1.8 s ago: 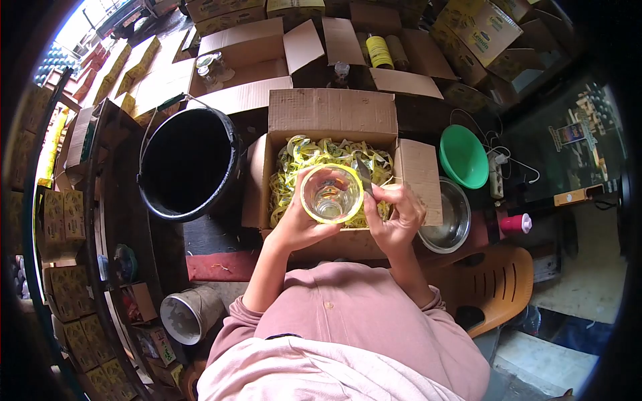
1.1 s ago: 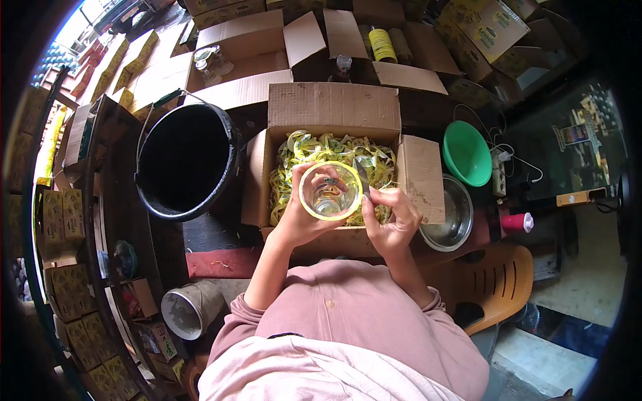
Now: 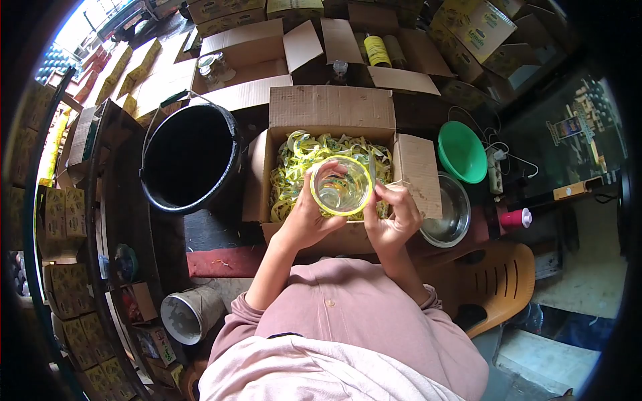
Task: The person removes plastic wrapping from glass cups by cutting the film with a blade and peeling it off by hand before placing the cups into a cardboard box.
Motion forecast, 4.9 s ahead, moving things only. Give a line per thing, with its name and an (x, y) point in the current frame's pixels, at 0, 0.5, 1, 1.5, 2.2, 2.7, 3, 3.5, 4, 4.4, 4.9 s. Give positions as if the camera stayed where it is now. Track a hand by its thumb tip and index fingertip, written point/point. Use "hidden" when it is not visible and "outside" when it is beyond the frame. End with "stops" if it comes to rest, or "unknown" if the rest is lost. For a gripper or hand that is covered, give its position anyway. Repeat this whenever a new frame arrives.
clear printed cup with yellow rim: (340, 186) (340, 190) (343, 194) (338, 191) (337, 191) (322, 191) (325, 197) (349, 188) (342, 191) stops
small metal blade: (372, 170) (379, 168) (377, 172) (374, 176) (374, 165) (386, 171) (426, 168) (422, 225) hidden hidden hidden
left hand: (344, 213)/(333, 162) (359, 217)/(342, 164) (358, 222)/(346, 170) (354, 221)/(341, 166) (349, 218)/(328, 160) (324, 219)/(318, 158) (320, 228)/(319, 159) (355, 213)/(337, 161) (351, 217)/(330, 163) (354, 212)/(333, 167) (346, 207)/(328, 170)
right hand: (370, 193)/(376, 186) (373, 191)/(382, 185) (370, 197)/(378, 190) (370, 199)/(378, 195) (378, 184)/(400, 148) (384, 190)/(394, 168) (420, 184)/(444, 168) (430, 220)/(436, 209) (429, 220)/(435, 209) (453, 211)/(460, 206) (366, 191)/(372, 185)

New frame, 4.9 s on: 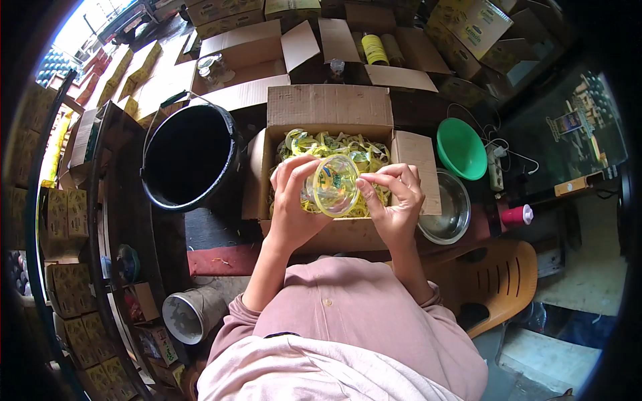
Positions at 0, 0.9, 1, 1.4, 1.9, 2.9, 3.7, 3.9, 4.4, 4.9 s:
clear printed cup with yellow rim: (330, 185) (281, 162) (254, 156) (220, 155) (209, 162) (332, 79) (338, 71) stops
clear printed cup with yellow rim: (208, 78) (208, 78) (208, 78) (208, 78) (208, 78) (208, 78) (211, 81) (215, 82) (233, 78) (248, 214)
left hand: (340, 201)/(321, 163) (289, 171)/(269, 140) (244, 156)/(236, 134) (190, 163)/(211, 146) (134, 205)/(150, 178) (170, 170)/(166, 169) (170, 164)/(165, 173) (168, 164)/(165, 173) (190, 159)/(176, 150) (227, 195)/(249, 182)
right hand: (360, 184)/(366, 178) (355, 186)/(358, 173) (357, 180)/(355, 168) (223, 177)/(216, 128) (217, 165)/(203, 150) (322, 61)/(326, 40) (213, 82)/(202, 72) (221, 80)/(213, 74) (253, 94)/(241, 86) (371, 222)/(375, 218)

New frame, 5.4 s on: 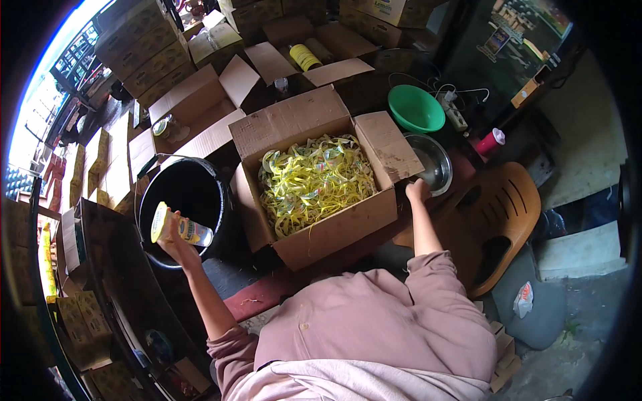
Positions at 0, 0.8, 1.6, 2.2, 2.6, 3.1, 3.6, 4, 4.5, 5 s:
clear printed cup with yellow rim: (183, 230) (182, 220) (179, 218) (183, 215) (185, 216) (187, 216) (189, 217) (194, 216) (179, 215) (181, 225)
small metal blade: hidden (332, 106) (172, 212) (177, 211) (191, 205) (180, 209) (180, 209) (187, 206) (213, 169) (290, 201)
left hand: (171, 217)/(164, 210) (187, 213)/(169, 215) (197, 214)/(173, 206) (201, 213)/(175, 205) unknown
right hand: (409, 183)/(414, 184) (336, 126)/(338, 121) (189, 209)/(179, 210) (197, 207)/(185, 210) (211, 198)/(201, 201) (197, 194)/(182, 206) (188, 197)/(180, 206) (193, 193)/(190, 202) (229, 167)/(221, 167) (307, 209)/(303, 202)

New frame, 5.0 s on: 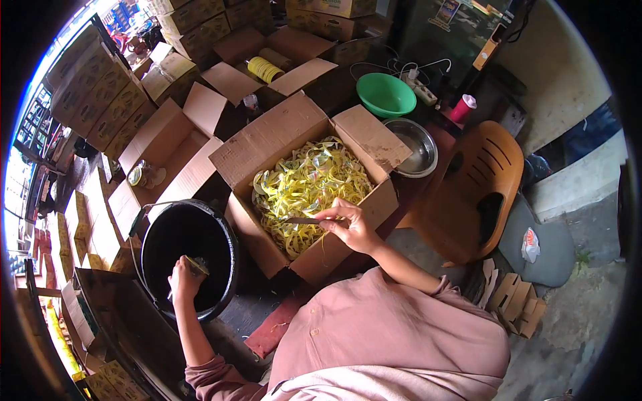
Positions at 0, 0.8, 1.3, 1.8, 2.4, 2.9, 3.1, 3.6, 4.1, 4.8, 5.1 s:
clear printed cup with yellow rim: (190, 273) (176, 284) (192, 292) (188, 293) (186, 297) (189, 291) (196, 298) (220, 243) (333, 180) (329, 177) (334, 175)
small metal blade: (303, 221) (319, 210) (330, 204) (331, 202) (359, 182) (383, 188) (386, 187) (394, 170) (364, 152) (343, 163) (345, 164)
left hand: (204, 277)/(188, 260) (195, 290)/(177, 271) (207, 301)/(188, 288) (200, 295)/(176, 281) (201, 298)/(181, 292) (207, 289)/(183, 284) (209, 297)/(188, 294) (213, 238)/(205, 227) (353, 191)/(313, 172) (347, 191)/(309, 172) (352, 185)/(320, 169)
right hand: (322, 224)/(316, 218) (334, 219)/(330, 211) (346, 214)/(341, 206) (345, 212)/(341, 199) (370, 196)/(369, 185) (393, 201)/(393, 198) (396, 201)/(394, 196) (399, 187)/(397, 179) (377, 151)/(376, 145) (370, 154)/(361, 150) (366, 159)/(358, 152)

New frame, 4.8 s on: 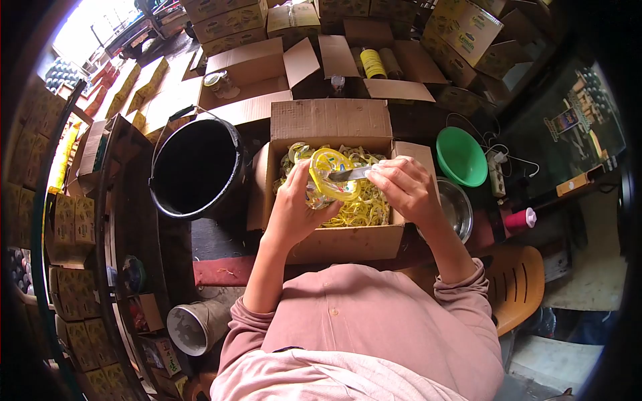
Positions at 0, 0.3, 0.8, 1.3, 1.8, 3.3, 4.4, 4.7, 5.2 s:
clear printed cup with yellow rim: (331, 178) (336, 179) (341, 181) (343, 180) (337, 190) (349, 183) (349, 197) (344, 183) (347, 189)
small metal blade: (350, 174) (353, 178) (352, 172) (354, 173) (353, 174) (361, 162) (373, 159) (379, 153) (368, 172)
left hand: (338, 201)/(317, 162) (346, 200)/(329, 167) (349, 202)/(341, 172) (349, 200)/(340, 168) (346, 201)/(345, 181) (356, 209)/(349, 170) (344, 218)/(344, 169) (346, 214)/(336, 153) (346, 220)/(338, 163)
right hand: (381, 184)/(372, 174) (376, 187)/(371, 175) (375, 174)/(367, 152) (381, 173)/(371, 148) (373, 172)/(365, 149) (384, 161)/(370, 134) (387, 165)/(387, 152) (401, 156)/(398, 147) (393, 178)/(388, 168)

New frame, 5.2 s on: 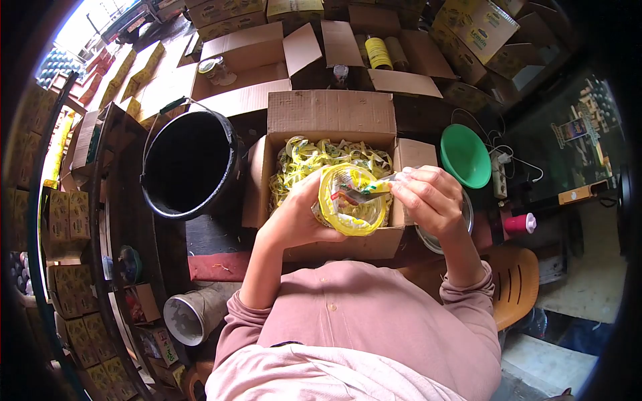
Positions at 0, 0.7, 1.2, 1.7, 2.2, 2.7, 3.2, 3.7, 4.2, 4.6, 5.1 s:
clear printed cup with yellow rim: (349, 200) (354, 205) (348, 199) (353, 209) (344, 193) (354, 208) (336, 229) (331, 225) (327, 199) (333, 189) (336, 187)
small metal blade: (373, 187) (384, 186) (379, 180) (372, 180) (371, 174) (356, 194) (343, 209) (380, 151) (386, 167) (339, 196) (341, 181)
left hand: (346, 234)/(340, 172) (353, 236)/(357, 187) (346, 233)/(338, 165) (354, 249)/(365, 198) (347, 221)/(344, 173) (357, 243)/(364, 197) (313, 246)/(367, 247) (314, 258)/(354, 236) (330, 223)/(334, 176) (330, 213)/(328, 165) (328, 212)/(327, 162)
right hand: (400, 195)/(396, 185) (403, 195)/(399, 186) (399, 191)/(395, 182) (385, 195)/(381, 185) (393, 186)/(386, 176) (379, 191)/(377, 183) (366, 199)/(373, 195) (385, 160)/(384, 152) (408, 176)/(406, 162) (370, 208)/(365, 206) (361, 192)/(362, 192)

